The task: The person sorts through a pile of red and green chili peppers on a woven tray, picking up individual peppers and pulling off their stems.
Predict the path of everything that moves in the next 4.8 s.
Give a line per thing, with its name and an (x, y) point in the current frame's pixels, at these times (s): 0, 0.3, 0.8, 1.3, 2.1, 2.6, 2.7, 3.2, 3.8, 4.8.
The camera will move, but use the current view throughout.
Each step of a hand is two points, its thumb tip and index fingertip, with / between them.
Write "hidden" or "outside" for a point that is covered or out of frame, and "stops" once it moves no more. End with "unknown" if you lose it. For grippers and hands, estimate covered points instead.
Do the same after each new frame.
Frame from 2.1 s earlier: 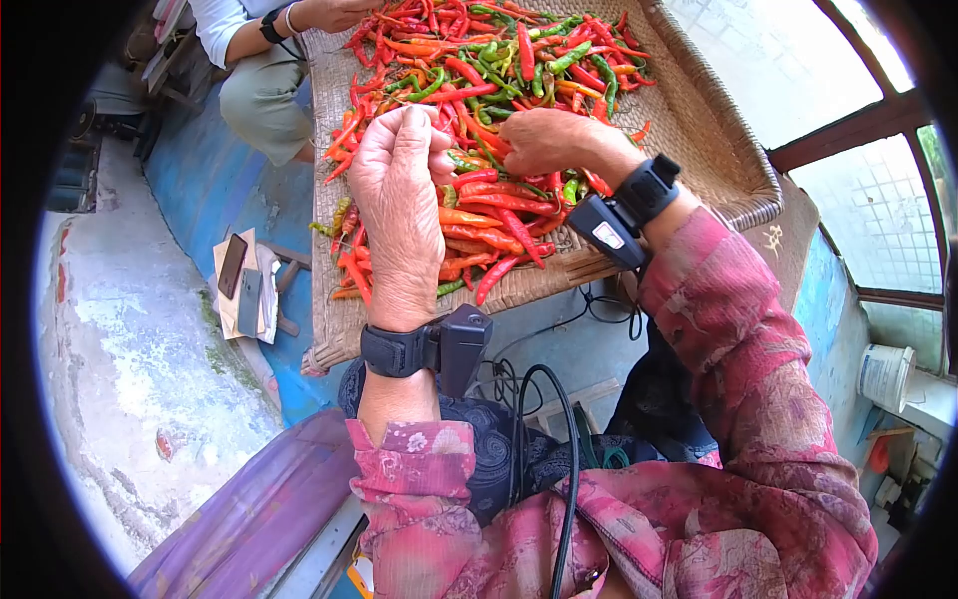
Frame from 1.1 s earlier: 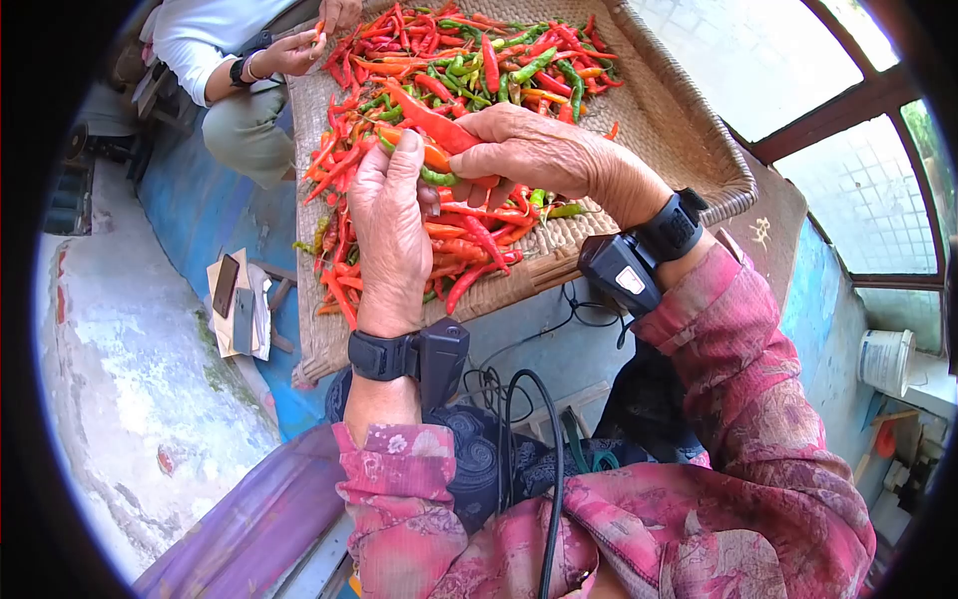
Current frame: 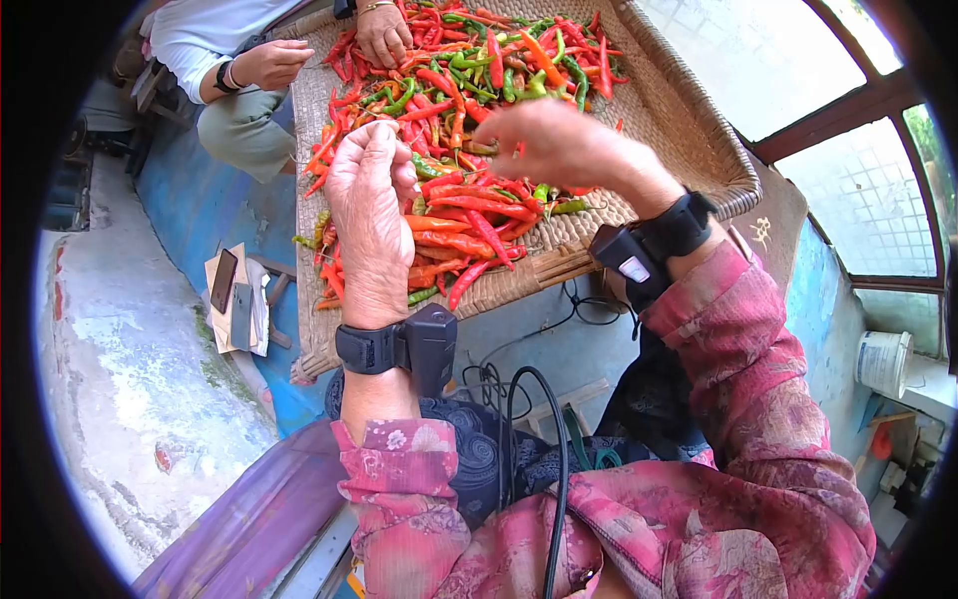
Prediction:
bunch of long red chilies: hidden (455, 185) (453, 150) (467, 132) (489, 54) hidden hidden hidden hidden hidden
curved orange chili: hidden hidden hidden hidden (555, 158) (527, 159) (532, 159) (428, 134) (421, 141) hidden
left hand: (383, 124)/(392, 130) (392, 126)/(402, 132) (439, 119)/(449, 121) (456, 125)/(468, 126) (471, 140)/(472, 129) (479, 149)/(484, 137) (479, 148)/(483, 138) (409, 120)/(455, 118) (378, 125)/(389, 122) (428, 133)/(444, 133)
right hand: (494, 171)/(482, 141) (492, 191)/(487, 185) (445, 163)/(481, 181) (455, 112)/(454, 128) (531, 78)/(539, 69) (551, 177)/(538, 155) (553, 163)/(537, 144) (453, 152)/(454, 152) (455, 169)/(462, 166) (540, 165)/(530, 163)

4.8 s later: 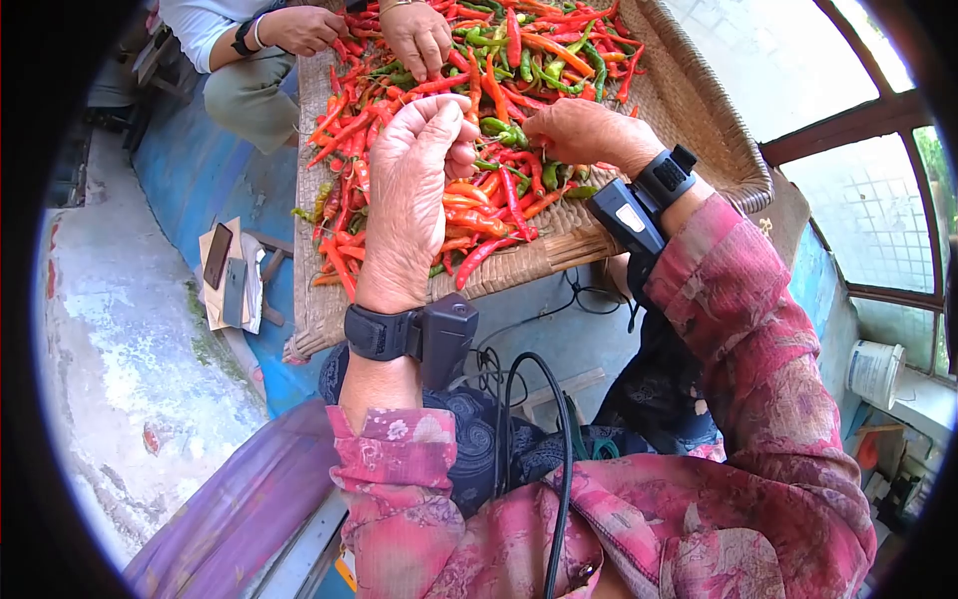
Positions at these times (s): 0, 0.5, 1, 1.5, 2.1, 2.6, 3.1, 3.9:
pair of red and orange chilies: (539, 145) (514, 138) (456, 92) (423, 79) (454, 72) hidden hidden hidden
left hand: (450, 102)/(465, 104) (491, 96)/(497, 95) (438, 87)/(462, 107) (407, 97)/(421, 112) (422, 109)/(453, 127) (422, 137)/(436, 152) (438, 116)/(454, 139) (433, 156)/(433, 159)
right hand: (554, 147)/(544, 145) (495, 105)/(506, 121) (444, 90)/(453, 111) (446, 78)/(455, 82) (429, 89)/(441, 117) (491, 175)/(504, 157) (467, 130)/(473, 138) (499, 102)/(491, 98)

